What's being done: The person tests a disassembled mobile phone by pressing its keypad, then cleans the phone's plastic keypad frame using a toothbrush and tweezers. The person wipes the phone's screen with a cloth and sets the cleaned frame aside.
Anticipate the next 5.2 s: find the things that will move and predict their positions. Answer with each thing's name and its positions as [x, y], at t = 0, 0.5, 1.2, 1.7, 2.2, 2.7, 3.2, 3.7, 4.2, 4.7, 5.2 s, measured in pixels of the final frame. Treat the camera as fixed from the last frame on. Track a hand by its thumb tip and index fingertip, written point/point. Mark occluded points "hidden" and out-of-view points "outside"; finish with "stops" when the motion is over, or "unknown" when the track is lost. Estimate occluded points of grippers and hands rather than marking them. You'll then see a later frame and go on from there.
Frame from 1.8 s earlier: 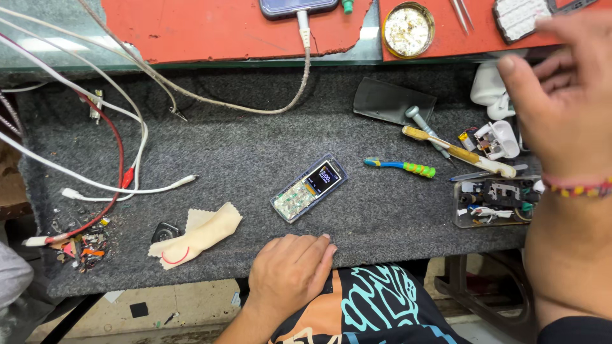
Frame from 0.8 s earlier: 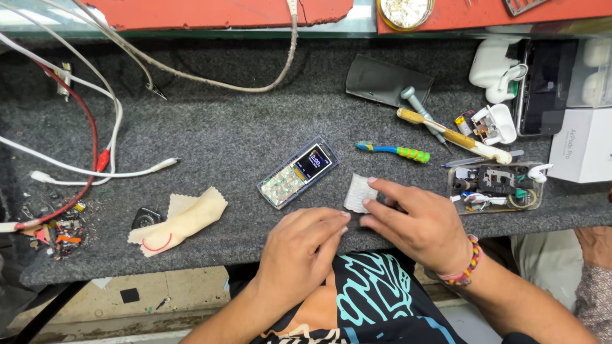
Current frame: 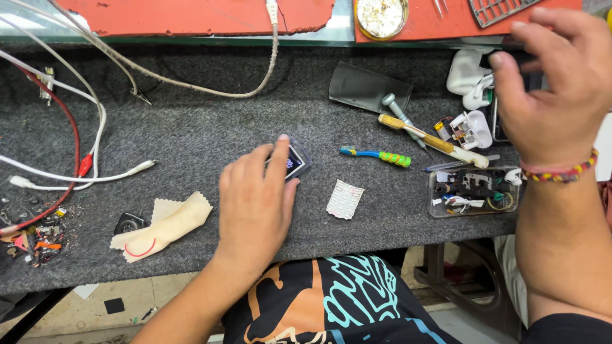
opened mobile phone: [292, 162] [250, 165] [221, 173] [227, 176] stops
grey plastic phone keypad frame: [502, 9] [472, 79] [322, 137] [320, 145] [316, 144] [315, 143] [305, 145] [319, 149] [316, 153] [319, 152] [317, 142]
blue and green toothbrush: [376, 155] [376, 155] [376, 155] [385, 154] [336, 178] [338, 171] [335, 145] [351, 185] [351, 185] [351, 185] hidden
metal tweezers: [441, 7] [441, 7] hidden hidden hidden hidden hidden hidden hidden [441, 115] [320, 170]
left hand: [296, 184]/[281, 137] [264, 187]/[239, 140] [306, 194]/[281, 149] [306, 202]/[290, 160] [306, 203]/[293, 172] [307, 206]/[293, 174] [315, 217]/[300, 180] [307, 193]/[293, 158] [307, 193]/[272, 141] [312, 194]/[270, 139] [316, 192]/[276, 140]
right hand: [514, 69]/[521, 43] [445, 139]/[440, 129] [420, 145]/[420, 135] [393, 167]/[390, 147] [369, 192]/[342, 173] [373, 186]/[344, 169] [365, 161]/[347, 145] [442, 140]/[448, 135] [461, 126]/[466, 120] [401, 131]/[411, 126] [326, 171]/[331, 166]

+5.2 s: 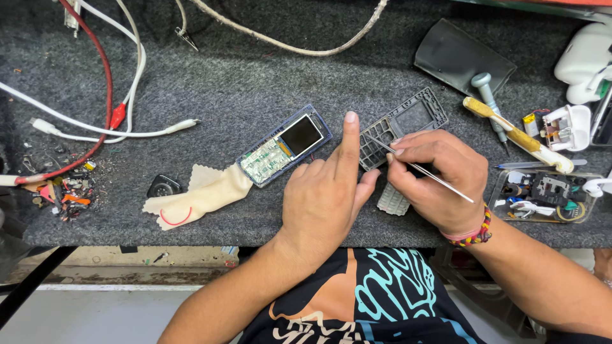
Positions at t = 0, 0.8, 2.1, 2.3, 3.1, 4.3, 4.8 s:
metal tweezers: [420, 169] [423, 175] [421, 175] [412, 184] [409, 182] [400, 184] [412, 179]
left hand: [376, 179]/[349, 114] [376, 176]/[350, 115] [380, 178]/[351, 118] [379, 179]/[347, 116] [372, 179]/[337, 113] [375, 178]/[340, 114] [379, 177]/[343, 116]
right hand: [394, 157]/[404, 154] [394, 160]/[403, 156] [398, 160]/[408, 157] [388, 174]/[399, 167] [384, 179]/[395, 174] [381, 178]/[391, 170] [384, 173]/[395, 166]

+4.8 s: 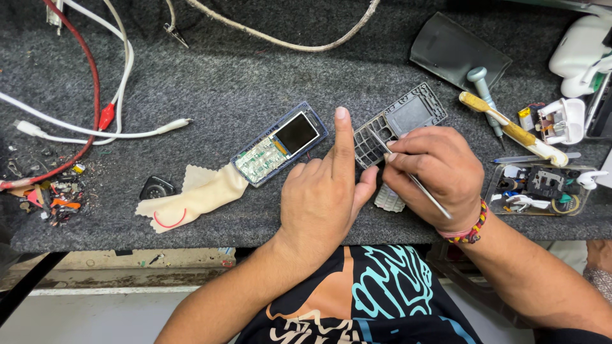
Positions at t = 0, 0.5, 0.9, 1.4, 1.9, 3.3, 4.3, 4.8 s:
grey plastic phone keypad frame: [397, 122] [395, 122] [396, 123] [395, 124] [486, 216] [370, 122] [380, 116] [377, 119]
metal tweezers: [410, 174] [410, 175] [411, 173] [446, 172] hidden [430, 179] [429, 176] [426, 182]
left hand: [376, 173]/[339, 111] [374, 174]/[340, 111] [373, 174]/[341, 110] [371, 174]/[339, 111] [412, 258]/[379, 193] [370, 181]/[349, 122] [369, 179]/[363, 125] [368, 180]/[358, 123]
right hand: [381, 168]/[392, 161] [382, 167]/[393, 162] [387, 164]/[399, 159] [419, 154]/[432, 154] [577, 196]/[580, 199] [399, 177]/[407, 169] [395, 173]/[407, 167] [393, 181]/[405, 177]

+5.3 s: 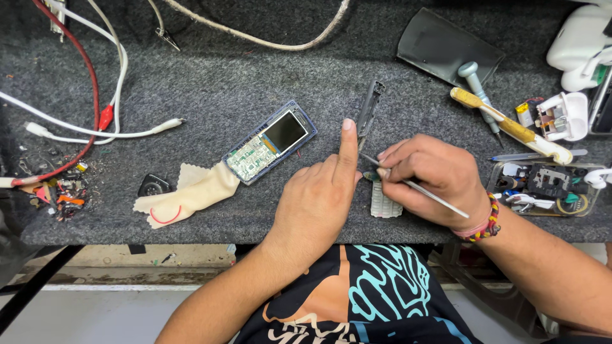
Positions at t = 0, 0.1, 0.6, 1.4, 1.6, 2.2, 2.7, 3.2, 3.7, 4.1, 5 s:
grey plastic phone keypad frame: [368, 117] [365, 119] [367, 118] [366, 120] [365, 120] [366, 115] [366, 114] [364, 112] [364, 112] [359, 111] [345, 107]
metal tweezers: [414, 185] [417, 187] [422, 174] [420, 179] [417, 181] [422, 178] [420, 174] [419, 171] [419, 172] [416, 172] [425, 169]
left hand: [358, 180]/[346, 123] [359, 181]/[345, 122] [362, 178]/[344, 118] [360, 180]/[342, 120] [360, 180]/[342, 120] [359, 178]/[343, 121] [354, 177]/[342, 121] [343, 178]/[339, 120] [343, 179]/[338, 121] [342, 177]/[332, 118] [338, 175]/[319, 116]
right hand: [382, 184]/[394, 179] [382, 184]/[395, 179] [388, 172]/[402, 168] [386, 176]/[400, 175] [383, 180]/[397, 176] [383, 176]/[396, 172] [383, 169]/[397, 167] [384, 158]/[399, 160] [385, 158]/[399, 158] [384, 165]/[395, 164] [389, 156]/[406, 158]

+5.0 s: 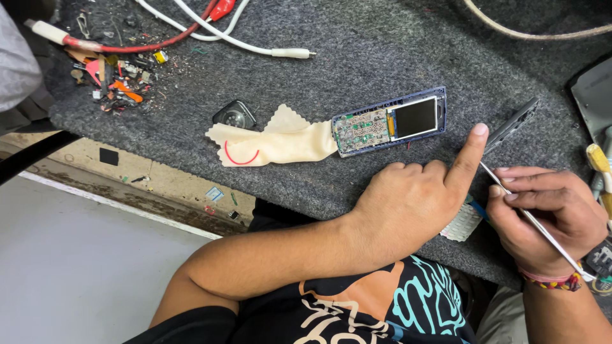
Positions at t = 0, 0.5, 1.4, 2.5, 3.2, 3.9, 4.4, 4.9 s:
grey plastic phone keypad frame: [507, 129] [504, 128] [510, 138] [486, 148] [491, 149] [510, 145] stops
blue and green toothbrush: [479, 209] [479, 209] [479, 209] [479, 209] [479, 209] [479, 209] [479, 209] [530, 221]
metal tweezers: [534, 220] [519, 234] [521, 242] [533, 246] [553, 241] [582, 198] [594, 193] [552, 167]
left hand: [442, 190]/[475, 126] [446, 189]/[474, 127] [437, 197]/[483, 134] [443, 198]/[459, 133] [431, 198]/[472, 138] [475, 204]/[497, 123] [469, 197]/[492, 128] [462, 201]/[500, 128]
right hand: [492, 190]/[514, 201] [471, 205]/[492, 212] [465, 217]/[486, 222] [475, 220]/[497, 228] [495, 221]/[521, 214] [536, 191]/[574, 186] [549, 196]/[561, 178] [496, 225]/[514, 212]

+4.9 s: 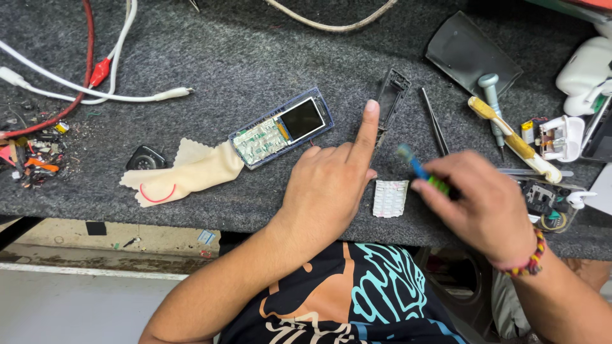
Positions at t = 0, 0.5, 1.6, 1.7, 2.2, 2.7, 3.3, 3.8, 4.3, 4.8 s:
grey plastic phone keypad frame: [388, 111] [413, 133] [357, 157] [359, 156] [357, 161] [352, 148] [359, 158] [371, 180] [355, 164] [342, 164]
blue and green toothbrush: [426, 177] [442, 126] [377, 194] [380, 186] [388, 183] [401, 222] stops
yellow and white toothbrush: [515, 140] [515, 140] [515, 140] [515, 140] [515, 140] [506, 122] [410, 185] [415, 193] [381, 189] [435, 193]
left hand: [374, 176]/[369, 102] [407, 206]/[395, 104] [325, 169]/[394, 81] [330, 179]/[392, 82] [324, 163]/[396, 92] [314, 155]/[380, 73] [321, 168]/[400, 78] [339, 181]/[430, 126] [314, 154]/[391, 81] [334, 135]/[364, 75]
right hand: [414, 189]/[424, 173] [426, 138]/[431, 131] [385, 202]/[377, 181] [392, 197]/[383, 179] [408, 178]/[399, 168] [490, 162]/[501, 144] [410, 202]/[408, 184] [444, 203]/[422, 184] [376, 209]/[381, 182] [430, 214]/[438, 193]

